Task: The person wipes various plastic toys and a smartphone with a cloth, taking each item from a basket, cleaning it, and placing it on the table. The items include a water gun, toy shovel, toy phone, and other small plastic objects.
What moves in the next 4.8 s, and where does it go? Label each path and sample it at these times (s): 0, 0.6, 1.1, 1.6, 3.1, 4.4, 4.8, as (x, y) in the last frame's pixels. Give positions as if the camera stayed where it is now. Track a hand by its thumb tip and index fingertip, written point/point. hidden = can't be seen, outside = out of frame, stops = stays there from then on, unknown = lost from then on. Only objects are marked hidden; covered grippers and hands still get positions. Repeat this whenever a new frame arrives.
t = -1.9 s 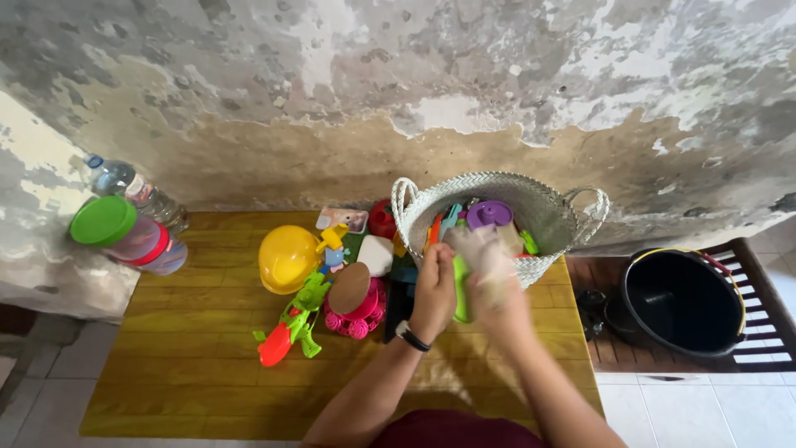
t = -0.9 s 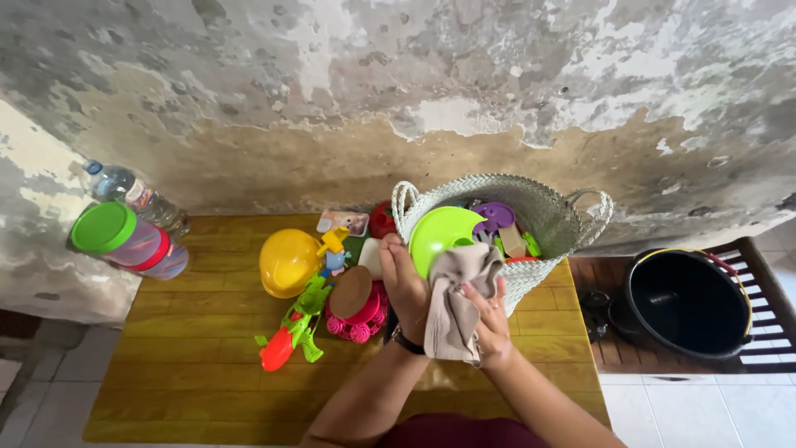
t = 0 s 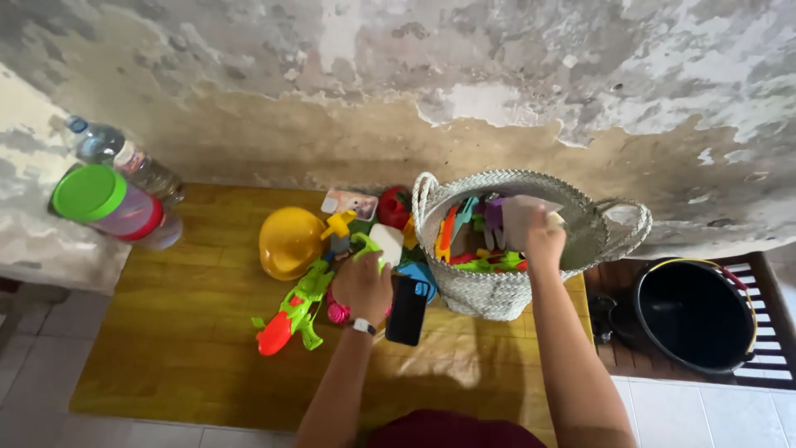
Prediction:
beige cleaning cloth: (525, 220) (466, 229) (502, 247) (573, 250) (513, 295) (530, 305) (553, 277)
lime green round toy lid: (367, 249) (389, 291) (408, 329) stops
teal toy shovel: (465, 214) (468, 200) (464, 223) (473, 239) (490, 299) (483, 340) (480, 296)
left hand: (390, 262)/(384, 256) (426, 258)/(431, 249) (419, 198)/(468, 221) (480, 279)/(470, 257) (498, 346)/(493, 304) (498, 329)/(517, 279) (466, 298)/(469, 238)
right hand: (539, 216)/(528, 219) (457, 222)/(467, 225) (491, 245)/(488, 234) (572, 246)/(566, 238) (528, 315)/(524, 307) (477, 312)/(487, 292) (551, 303)/(548, 287)

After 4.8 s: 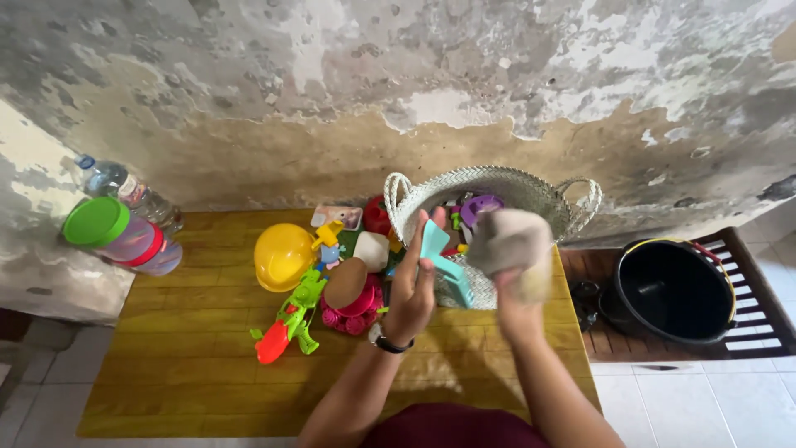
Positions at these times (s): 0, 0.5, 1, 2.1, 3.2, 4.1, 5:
beige cleaning cloth: (512, 244) (465, 280) (441, 274) (491, 229) (476, 262) (365, 313) (452, 297)
teal toy shovel: (443, 259) (432, 270) (413, 240) (360, 226) stops
purple toy funnel: (480, 209) (480, 209) (480, 209) (480, 207) (434, 242) (358, 273) (409, 270)
left hand: (426, 256)/(429, 211) (426, 291)/(416, 238) (406, 241)/(396, 208) (394, 260)/(379, 251) (435, 259)/(416, 261) (344, 289)/(329, 268) (398, 299)/(378, 291)
right hand: (513, 266)/(510, 255) (449, 286)/(464, 289) (430, 296)/(430, 273) (481, 220)/(503, 220) (497, 216)/(482, 219) (370, 351)/(373, 318) (457, 329)/(462, 301)

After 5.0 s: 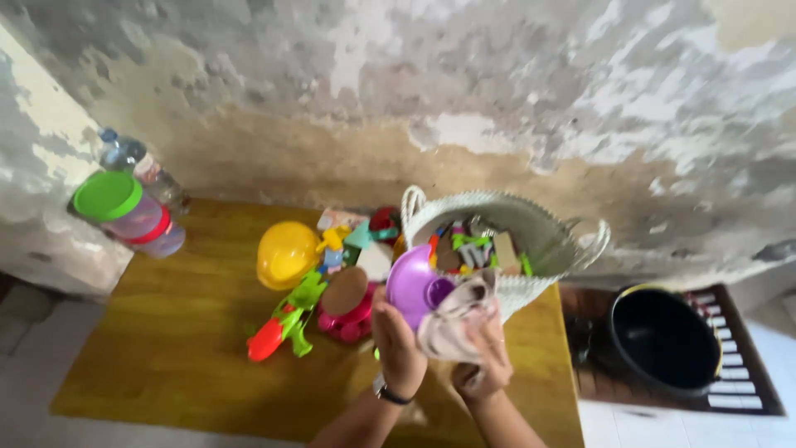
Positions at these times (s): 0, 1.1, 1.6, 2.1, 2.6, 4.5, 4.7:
beige cleaning cloth: (460, 319) (492, 312) (483, 338) (459, 293) (485, 253) (497, 259) (457, 292)
purple toy funnel: (419, 286) (478, 329) (473, 350) (452, 296) (395, 271) (403, 282) (403, 282)
beige rectangular toy box: (506, 251) (506, 251) (506, 251) (506, 251) (506, 251) (456, 277) (453, 290)
left hand: (407, 314)/(389, 303) (448, 309)/(475, 272) (463, 382)/(468, 314) (430, 295)/(446, 266) (395, 273)/(386, 257) (441, 251)/(464, 234) (453, 278)/(474, 274)
right hand: (463, 351)/(470, 324) (519, 346)/(471, 301) (500, 299)/(476, 310) (463, 310)/(455, 297) (497, 253)/(498, 277) (525, 273)/(516, 241) (454, 315)/(461, 265)

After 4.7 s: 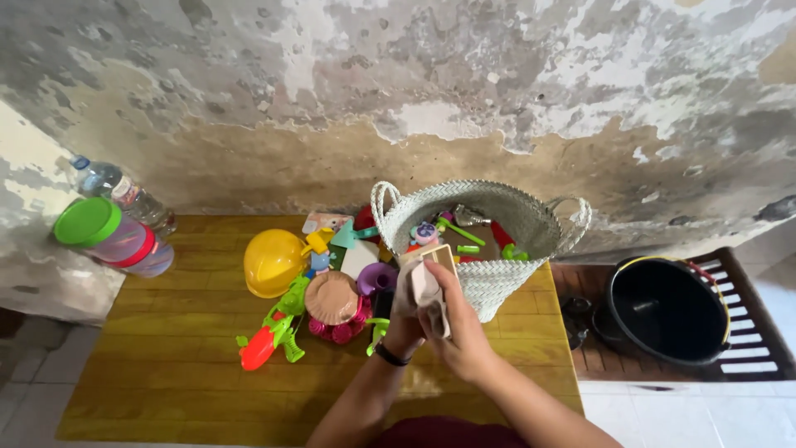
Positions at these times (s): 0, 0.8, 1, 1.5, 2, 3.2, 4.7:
beige cleaning cloth: (423, 286) (446, 306) (454, 314) (471, 344) (469, 299) (460, 316) (450, 287)
beige rectangular toy box: (437, 284) (443, 293) (437, 302) (454, 300) hidden (410, 304) (440, 308)
left hand: (427, 272)/(450, 266) (416, 257)/(440, 251) (420, 264)/(441, 253) (430, 277)/(448, 254) (465, 319)/(454, 266) (390, 312)/(369, 274) (436, 286)/(456, 288)
right hand: (422, 311)/(424, 259) (442, 323)/(441, 294) (454, 317)/(438, 287) (465, 336)/(455, 327) (498, 298)/(479, 276) (465, 315)/(455, 300) (452, 318)/(443, 280)

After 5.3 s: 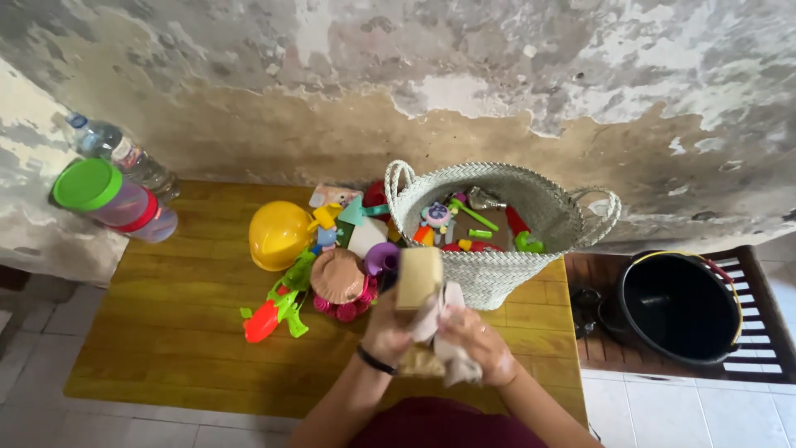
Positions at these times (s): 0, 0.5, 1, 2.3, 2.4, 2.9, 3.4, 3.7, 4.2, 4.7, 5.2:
beige cleaning cloth: (445, 326) (500, 227) (450, 246) (473, 244) (464, 252) (476, 259) (500, 300) (492, 307) (448, 267) (438, 323) (451, 258)
beige rectangular toy box: (419, 277) (368, 263) (362, 273) stops
pastel round rattle toy: (437, 217) (437, 217) (437, 212) (455, 294) (446, 293) (447, 300) (472, 286) (453, 299) (441, 283) (431, 270) (437, 302)
left hand: (408, 282)/(429, 284) (378, 270)/(370, 257) (443, 274)/(439, 274) (443, 276)/(467, 255) (438, 279)/(457, 257) (437, 292)/(441, 254) (466, 301)/(460, 252) (457, 294)/(461, 252) (443, 296)/(445, 263) (372, 250)/(446, 233) (397, 267)/(435, 250)
right hand: (454, 336)/(445, 321) (501, 234)/(512, 224) (431, 238)/(446, 227) (473, 266)/(464, 232) (459, 275)/(453, 247) (468, 283)/(474, 250) (481, 292)/(474, 277) (472, 285)/(465, 289) (473, 312)/(443, 261) (462, 366)/(442, 329) (465, 312)/(448, 265)

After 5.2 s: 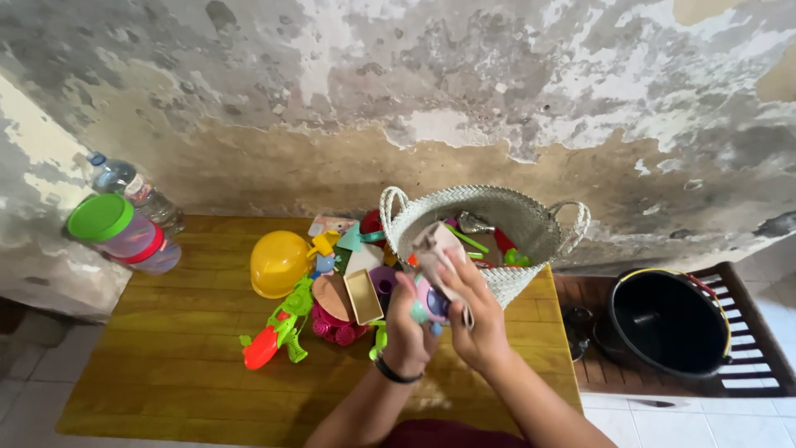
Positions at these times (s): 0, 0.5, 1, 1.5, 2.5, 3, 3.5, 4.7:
beige cleaning cloth: (442, 258) (427, 304) (447, 279) (458, 277) (474, 263) (483, 222) (497, 212) (484, 216)
pastel round rattle toy: (430, 301) (401, 275) (414, 281) (373, 266) (360, 297) stops
red toy drill: (473, 261) (473, 261) (473, 261) (473, 261) (464, 257) (455, 209) (461, 239) (455, 252)
left hand: (393, 275)/(427, 260) (349, 277)/(399, 246) (373, 289)/(404, 247) (394, 269)/(365, 251) (422, 273)/(416, 276) (464, 228)/(448, 204) (458, 251)/(462, 227) (423, 283)/(464, 249)
right hand: (455, 305)/(439, 265) (462, 345)/(426, 334) (436, 286)/(441, 265) (452, 274)/(463, 271) (466, 266)/(478, 260) (475, 231)/(481, 194) (507, 233)/(489, 199) (489, 264)/(482, 248)

